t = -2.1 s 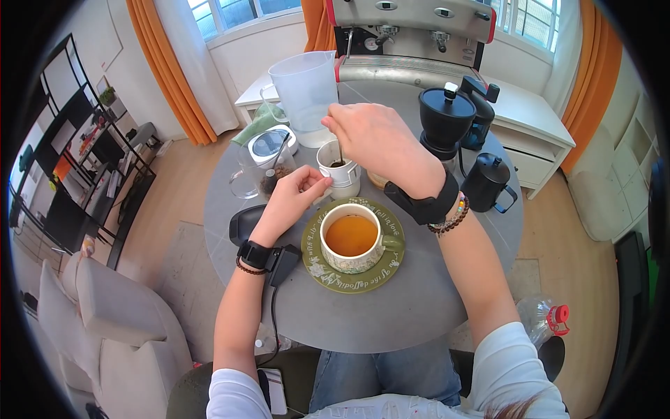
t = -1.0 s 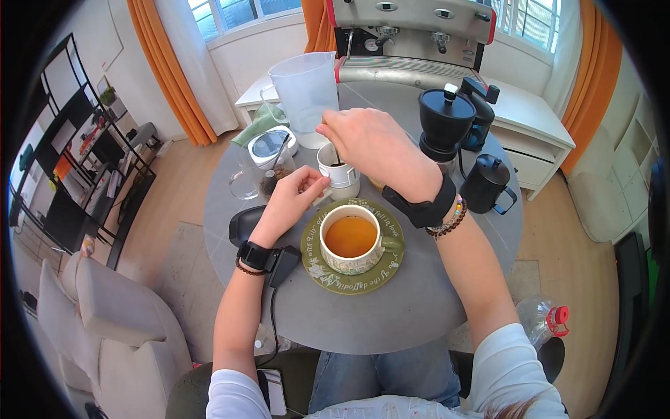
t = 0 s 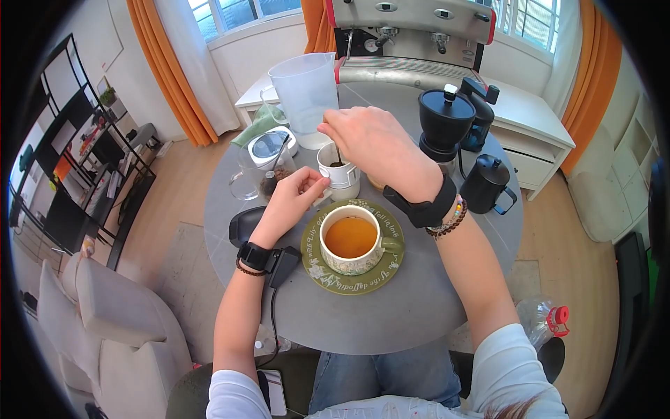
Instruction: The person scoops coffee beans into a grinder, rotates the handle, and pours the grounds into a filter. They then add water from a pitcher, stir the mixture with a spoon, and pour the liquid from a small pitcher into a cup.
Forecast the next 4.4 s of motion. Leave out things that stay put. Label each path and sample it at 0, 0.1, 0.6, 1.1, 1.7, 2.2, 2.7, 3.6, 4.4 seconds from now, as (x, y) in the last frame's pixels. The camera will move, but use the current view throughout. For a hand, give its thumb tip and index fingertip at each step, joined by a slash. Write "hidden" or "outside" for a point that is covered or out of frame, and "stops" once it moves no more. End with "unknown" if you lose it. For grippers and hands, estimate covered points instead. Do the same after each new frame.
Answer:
right hand: (322, 132)/(338, 129) (323, 130)/(339, 128) (316, 139)/(332, 136) (310, 148)/(322, 144) (313, 144)/(326, 140) (321, 131)/(336, 131) (324, 126)/(340, 128) stops

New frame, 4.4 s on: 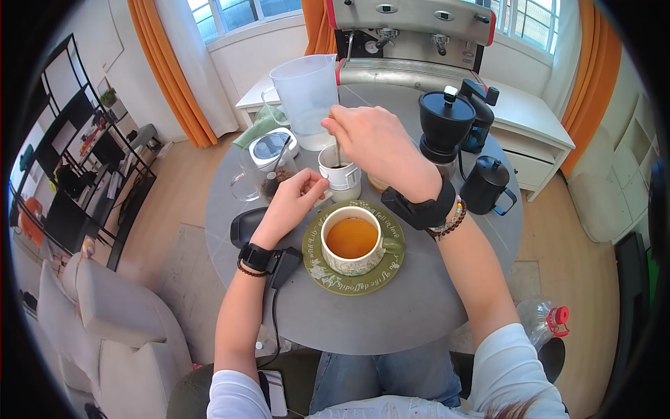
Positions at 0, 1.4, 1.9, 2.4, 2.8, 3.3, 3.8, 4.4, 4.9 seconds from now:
right hand: (327, 123)/(341, 128) (331, 120)/(345, 128) (331, 118)/(345, 124) (333, 116)/(349, 123) (329, 119)/(341, 126) (329, 118)/(342, 126) (331, 118)/(345, 124) (317, 134)/(331, 136) (315, 139)/(331, 140)

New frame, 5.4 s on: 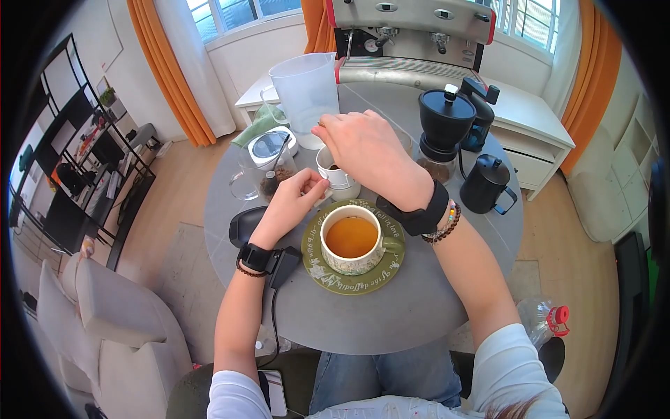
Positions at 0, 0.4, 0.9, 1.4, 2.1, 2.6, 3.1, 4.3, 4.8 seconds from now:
long gold spoon: hidden hidden hidden hidden hidden (340, 162) (342, 162) (339, 148) (336, 147)
right hand: (315, 134)/(330, 137) (315, 136)/(329, 137) (301, 158)/(313, 156) (304, 149)/(319, 148) (310, 136)/(324, 139) (323, 126)/(338, 132) (325, 124)/(340, 132) stops

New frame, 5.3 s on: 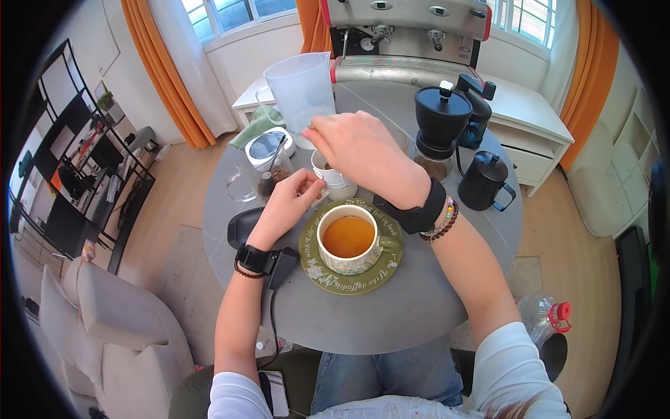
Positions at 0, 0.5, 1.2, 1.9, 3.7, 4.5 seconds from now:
long gold spoon: hidden hidden (308, 134) (306, 127) (312, 122) (329, 149)
right hand: (306, 136)/(323, 140) (294, 164)/(308, 161) (306, 141)/(321, 142) (306, 137)/(319, 139) (308, 130)/(320, 133) (315, 126)/(328, 132)

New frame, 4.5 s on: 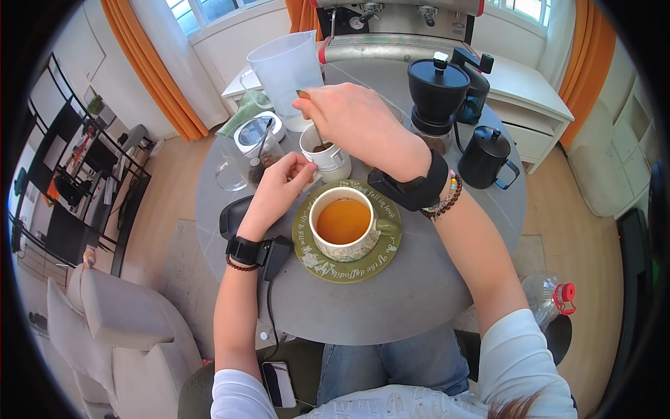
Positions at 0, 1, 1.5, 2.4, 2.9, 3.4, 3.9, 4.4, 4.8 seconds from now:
long gold spoon: (316, 129) (312, 94) (319, 127) (331, 95) (321, 103) (321, 91) (326, 82) (324, 121) (320, 122)
right hand: (299, 105)/(314, 111) (305, 103)/(322, 109) (303, 104)/(322, 110) (322, 58)/(342, 73) (309, 84)/(328, 87) (317, 65)/(329, 74) (325, 52)/(333, 65) (312, 100)/(328, 104) (308, 102)/(326, 104)

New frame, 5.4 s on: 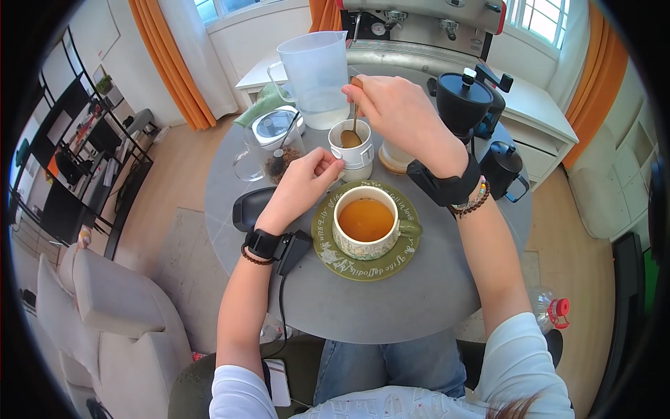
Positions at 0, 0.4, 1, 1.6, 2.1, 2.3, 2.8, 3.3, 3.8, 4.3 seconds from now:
long gold spoon: (355, 114) (349, 120) (344, 127) (354, 122) (358, 98) (362, 93) (413, 75) (402, 198) (389, 198) (389, 198)
left hand: (341, 164)/(334, 169) (340, 164)/(333, 170) (340, 165)/(331, 171) (340, 163)/(333, 169) (341, 164)/(333, 166) (341, 163)/(333, 166) (332, 156)/(330, 160) (323, 146)/(327, 147) stops
right hand: (347, 92)/(363, 100) (338, 102)/(353, 105) (328, 112)/(343, 115) (340, 101)/(357, 106) (356, 73)/(367, 80) (361, 70)/(368, 77) (436, 41)/(427, 51) (421, 164)/(418, 168) (382, 142)/(367, 99) (361, 155)/(324, 100)

